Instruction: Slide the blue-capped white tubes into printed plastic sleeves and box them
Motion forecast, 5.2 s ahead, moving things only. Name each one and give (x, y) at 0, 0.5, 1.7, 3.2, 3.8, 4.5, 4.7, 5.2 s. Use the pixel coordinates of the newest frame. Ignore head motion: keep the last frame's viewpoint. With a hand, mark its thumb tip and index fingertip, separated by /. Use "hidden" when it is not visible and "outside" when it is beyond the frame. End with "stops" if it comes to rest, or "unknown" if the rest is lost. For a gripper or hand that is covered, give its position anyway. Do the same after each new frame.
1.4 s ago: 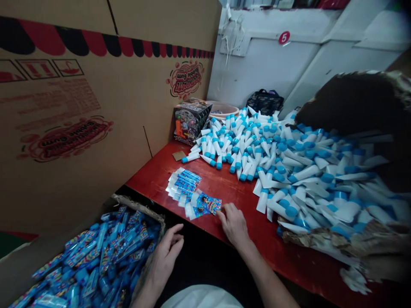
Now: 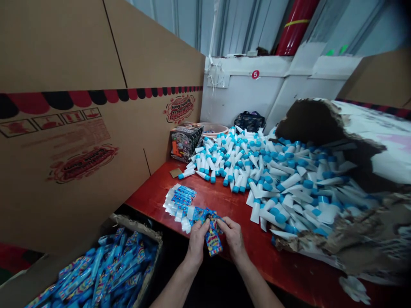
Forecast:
printed blue plastic sleeve: (213, 238) (213, 195) (179, 193) (202, 214) (203, 212) (208, 225) (209, 227) (196, 235)
blue-capped white tube: hidden hidden (198, 178) (224, 225) (216, 226) (213, 234) (211, 230) (196, 235)
left hand: (209, 219)/(213, 221) (202, 198)/(205, 204) (175, 190)/(180, 194) (206, 216)/(206, 213) (206, 214)/(218, 218) (205, 216)/(209, 217) (212, 224)/(213, 225) (200, 234)/(201, 229)
right hand: (218, 219)/(219, 228) (219, 194)/(220, 203) (198, 180)/(199, 178) (233, 234)/(232, 226) (219, 234)/(219, 236) (216, 242)/(215, 248) (214, 240)/(214, 250) (204, 244)/(207, 258)

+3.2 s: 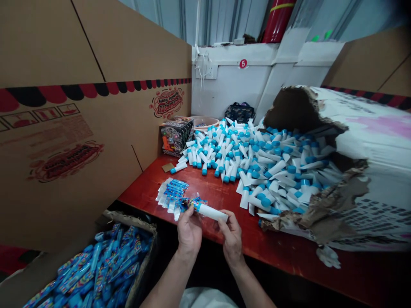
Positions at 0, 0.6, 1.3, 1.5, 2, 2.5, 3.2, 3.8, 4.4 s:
printed blue plastic sleeve: (189, 204) (191, 201) (195, 213) (197, 215) (186, 223) (132, 233) hidden hidden hidden
blue-capped white tube: (211, 212) (204, 213) (201, 221) (199, 218) (186, 223) (131, 233) hidden hidden hidden
printed blue plastic sleeve: hidden hidden hidden hidden (197, 209) (196, 207) (204, 224) (206, 214) (173, 192)
left hand: (193, 205)/(193, 202) (193, 203)/(205, 206) (193, 205)/(196, 205) (200, 212)/(201, 213) (190, 222)/(191, 218) (141, 228)/(138, 226) (206, 231)/(209, 224) (207, 213)/(208, 212) (175, 190)/(177, 194)
right hand: (219, 219)/(219, 212) (206, 221)/(208, 222) (203, 227)/(203, 233) (202, 226)/(203, 235) (193, 230)/(197, 243) (198, 219)/(197, 209) (214, 225)/(213, 226) (209, 217)/(213, 226) (203, 171)/(199, 169)

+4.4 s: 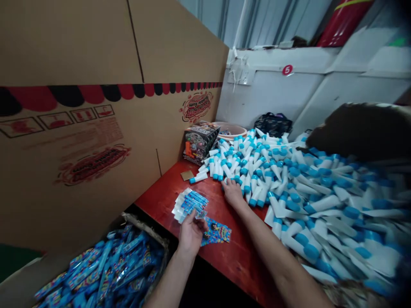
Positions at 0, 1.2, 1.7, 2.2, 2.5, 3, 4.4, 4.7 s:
printed blue plastic sleeve: (195, 211) (232, 245) (227, 243) (228, 237) (232, 240) (228, 250) (136, 257) hidden
blue-capped white tube: hidden (252, 267) (245, 266) (240, 267) (240, 263) (233, 258) (136, 254) hidden
left hand: (196, 208)/(199, 214) (227, 240)/(233, 241) (235, 246)/(239, 243) (234, 245)/(247, 249) (241, 258)/(249, 256) (228, 240)/(231, 242) (149, 255)/(144, 253) (135, 262)/(121, 253)
right hand: (226, 187)/(221, 183) (248, 270)/(241, 246) (249, 275)/(244, 275) (242, 271)/(238, 274) (239, 264)/(237, 268) (240, 280)/(237, 279) (223, 240)/(220, 237) (227, 244)/(223, 245)

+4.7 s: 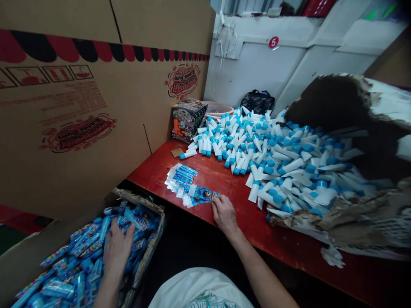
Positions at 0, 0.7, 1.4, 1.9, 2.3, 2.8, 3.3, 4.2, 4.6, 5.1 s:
printed blue plastic sleeve: (207, 195) (207, 200) (218, 220) (222, 212) (216, 192) (200, 176) (190, 180) (202, 192) stops
blue-capped white tube: hidden hidden hidden hidden hidden hidden (228, 168) (223, 206) (226, 208) (222, 208)
left hand: (134, 222)/(120, 218) (204, 215)/(204, 209) (197, 216)/(199, 212) (223, 206)/(224, 206) (218, 187)/(218, 190) (200, 170)/(200, 177) (190, 174)/(192, 180) (198, 185)/(197, 186) (200, 186)/(199, 188) (200, 189)/(200, 191)
right hand: (214, 202)/(211, 204) (219, 199)/(217, 202) (224, 229)/(220, 219) (223, 209)/(223, 215) (220, 191)/(219, 203) (230, 160)/(228, 158) (228, 168)/(221, 164) (221, 206)/(216, 189) (224, 208)/(220, 191) (219, 209)/(212, 193)

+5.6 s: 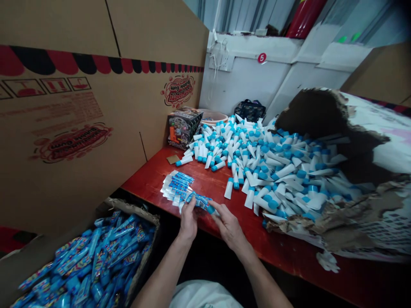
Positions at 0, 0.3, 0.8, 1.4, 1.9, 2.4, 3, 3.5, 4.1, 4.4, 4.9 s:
printed blue plastic sleeve: (200, 202) (200, 202) (198, 207) (199, 205) (196, 202) (199, 203) (202, 205) (204, 205) (201, 205) (203, 205) (204, 212)
blue-capped white tube: (217, 215) (218, 217) (213, 223) (211, 224) (209, 217) (210, 221) (214, 228) (214, 233) (213, 222) (214, 231) (214, 223)
left hand: (195, 196)/(199, 200) (207, 201)/(210, 201) (202, 203)/(214, 205) (204, 206)/(216, 210) (200, 200)/(209, 203) (202, 202)/(210, 203) (207, 210)/(222, 214) (209, 214)/(226, 219) (209, 211)/(217, 211) (210, 215)/(218, 218) (207, 212)/(215, 212)
right hand: (214, 214)/(208, 201) (214, 215)/(209, 203) (214, 226)/(211, 225) (212, 226)/(210, 228) (212, 225)/(209, 223) (214, 223)/(211, 226) (215, 232)/(211, 231) (214, 233)/(211, 232) (217, 229)/(211, 229) (214, 231)/(210, 230) (219, 230)/(214, 231)

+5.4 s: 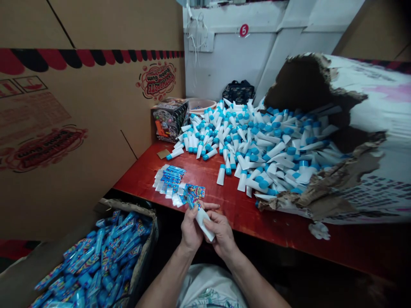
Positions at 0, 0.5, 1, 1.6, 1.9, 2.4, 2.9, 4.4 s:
printed blue plastic sleeve: (192, 200) (188, 202) (190, 205) (189, 208) (190, 208) (192, 210) (189, 201) (190, 212)
blue-capped white tube: (204, 222) (195, 209) (193, 209) (191, 210) (192, 210) (194, 211) (204, 211) (192, 214)
left hand: (197, 207)/(206, 208) (186, 197)/(194, 195) (186, 196)/(191, 195) (178, 196)/(178, 195) (175, 196)/(182, 192) (179, 198)/(187, 194) (199, 207)/(207, 203) (195, 210)/(196, 208)
right hand: (203, 220)/(203, 225) (204, 218)/(198, 214) (200, 222)/(198, 204) (209, 224)/(200, 210) (209, 223)/(201, 210) (210, 224)/(202, 212) (214, 219)/(207, 216) (201, 221)/(202, 229)

